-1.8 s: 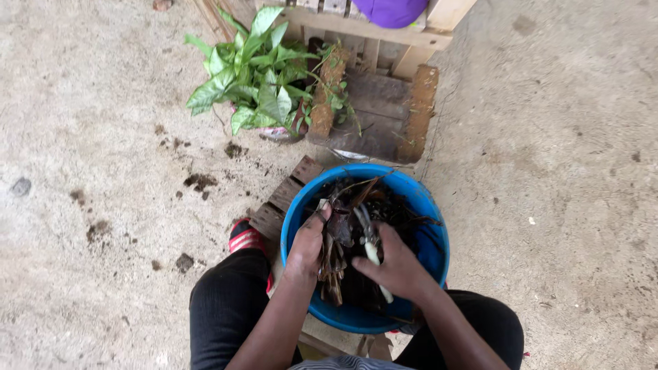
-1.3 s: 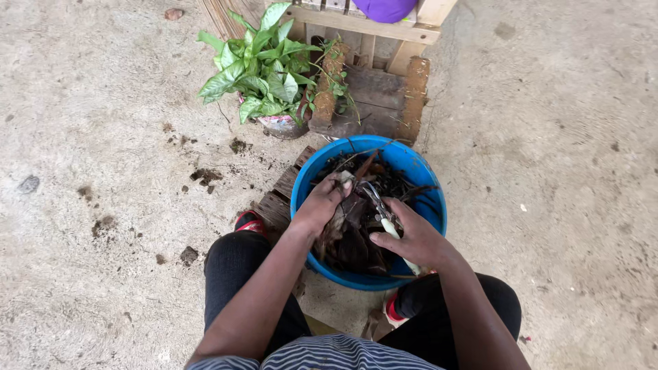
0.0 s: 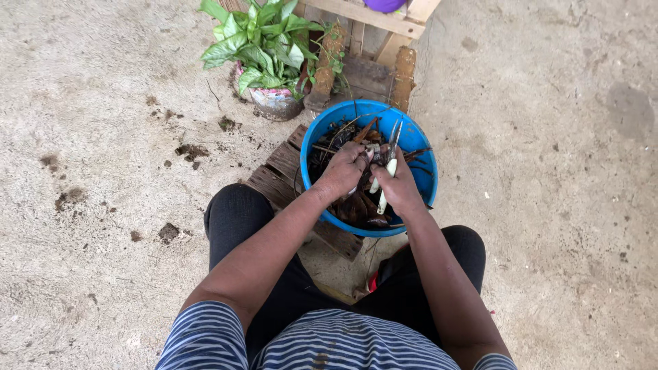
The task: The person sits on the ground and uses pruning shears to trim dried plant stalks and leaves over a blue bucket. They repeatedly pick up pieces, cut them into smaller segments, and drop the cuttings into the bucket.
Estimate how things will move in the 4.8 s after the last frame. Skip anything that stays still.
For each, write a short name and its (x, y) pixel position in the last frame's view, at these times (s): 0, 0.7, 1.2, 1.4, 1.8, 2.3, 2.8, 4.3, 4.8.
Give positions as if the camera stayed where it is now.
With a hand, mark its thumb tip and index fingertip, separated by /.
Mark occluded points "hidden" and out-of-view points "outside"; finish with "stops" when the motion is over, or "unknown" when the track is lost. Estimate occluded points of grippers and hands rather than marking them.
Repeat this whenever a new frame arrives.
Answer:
white-handled pruning shears: (391, 168) (392, 154) (389, 164) (386, 180) (385, 175) (378, 183) (380, 178) (380, 174) (377, 183)
bunch of dried stalks and leaves: (372, 160) (368, 159) (361, 159) (352, 160) (362, 164) (342, 156) (350, 159) (352, 159) (344, 153)
left hand: (368, 156)/(367, 152) (368, 175)/(371, 141) (357, 162)/(360, 146) (356, 155)/(359, 149) (365, 160)/(367, 152) (349, 148)/(352, 143) (356, 149)/(360, 148) (359, 157)/(362, 155) (356, 151)/(355, 147)
right hand: (373, 168)/(377, 152) (375, 156)/(378, 142) (373, 171)/(374, 153) (371, 186)/(380, 165) (369, 178)/(378, 156) (361, 190)/(373, 161) (364, 184)/(360, 172) (363, 178)/(367, 165) (360, 193)/(366, 165)

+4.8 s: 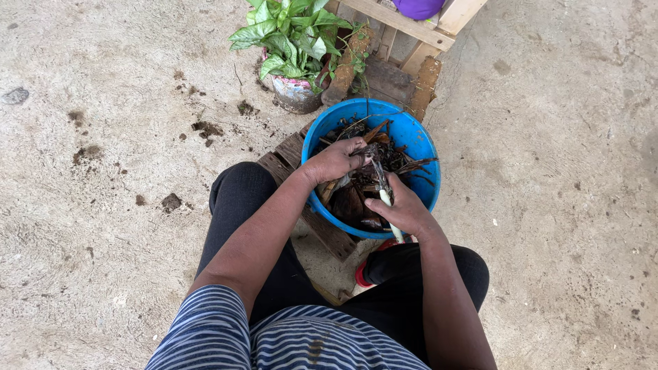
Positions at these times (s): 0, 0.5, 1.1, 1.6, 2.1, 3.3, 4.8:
bunch of dried stalks and leaves: (357, 160) (367, 165) (358, 156) (368, 168) (369, 168) (363, 162) (358, 158)
left hand: (369, 160)/(369, 156) (376, 174)/(374, 152) (363, 153)/(368, 146) (369, 165)/(375, 163) (373, 168)/(375, 166) (372, 166)/(375, 156) (367, 155)/(371, 152)
right hand: (367, 202)/(377, 176) (378, 189)/(380, 180) (371, 198)/(377, 184) (370, 192)/(370, 181) (375, 189)/(377, 185) (374, 190)/(377, 186) (372, 183)/(376, 180)

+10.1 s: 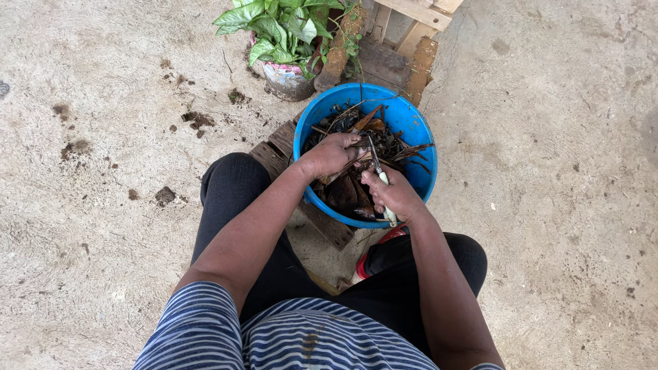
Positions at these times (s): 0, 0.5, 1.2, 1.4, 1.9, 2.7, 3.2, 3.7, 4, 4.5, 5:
bunch of dried stalks and leaves: (356, 154) (339, 134) (351, 150) (355, 154) (351, 152) (353, 153) (353, 157) (348, 155) (351, 159) (347, 146) (350, 149)
left hand: (365, 151)/(369, 150) (348, 128)/(352, 123) (364, 141)/(365, 137) (366, 148)/(369, 144) (363, 141)/(365, 137) (368, 151)/(369, 147) (369, 151)/(370, 149) (360, 149)/(362, 140) (362, 161)/(362, 153) (358, 141)/(356, 136) (366, 137)/(360, 133)
right hand: (364, 173)/(364, 180) (365, 188)/(366, 169) (369, 176)/(364, 165) (369, 175)/(365, 167) (365, 171)/(364, 171) (371, 173)/(362, 170) (370, 176)/(367, 174) (365, 186)/(369, 168) (365, 190)/(367, 173) (370, 178)/(371, 171) (367, 180)/(361, 173)

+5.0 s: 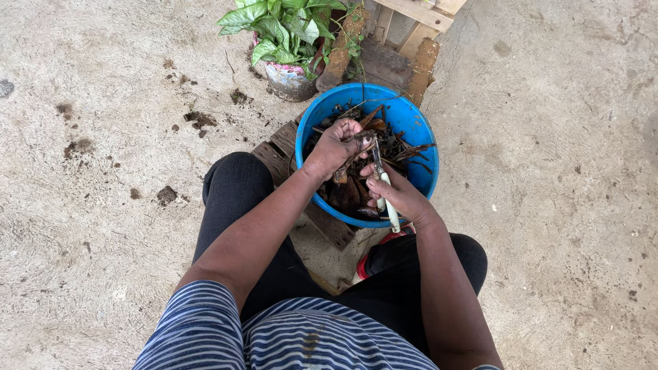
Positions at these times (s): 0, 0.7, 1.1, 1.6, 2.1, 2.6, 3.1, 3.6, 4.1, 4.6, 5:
bunch of dried stalks and leaves: (352, 150) (355, 162) (356, 159) (354, 145) (355, 150) (358, 146) (349, 137) (358, 142) (357, 146) (359, 149) (353, 136)
left hand: (367, 138)/(362, 135) (363, 142)/(366, 139) (366, 151)/(367, 146) (359, 139)/(360, 136) (367, 142)/(364, 138) (362, 148)/(366, 139) (354, 133)/(355, 127) (358, 141)/(361, 134) (364, 142)/(368, 139) (365, 148)/(366, 144) (355, 129)/(359, 126)

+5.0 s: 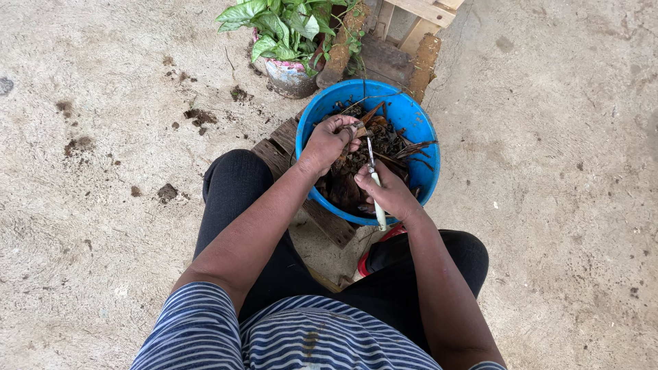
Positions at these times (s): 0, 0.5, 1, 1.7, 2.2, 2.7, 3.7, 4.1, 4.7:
bunch of dried stalks and leaves: (353, 134) (359, 148) (357, 145) (359, 148) (359, 148) (356, 143) (359, 148) (356, 145) (360, 149)
left hand: (354, 126)/(358, 123) (363, 145)/(365, 140) (355, 143)/(361, 137) (357, 146)/(362, 139) (360, 145)/(363, 140) (356, 137)/(361, 132) (359, 144)/(364, 139) (359, 139)/(360, 136) (363, 146)/(364, 143)

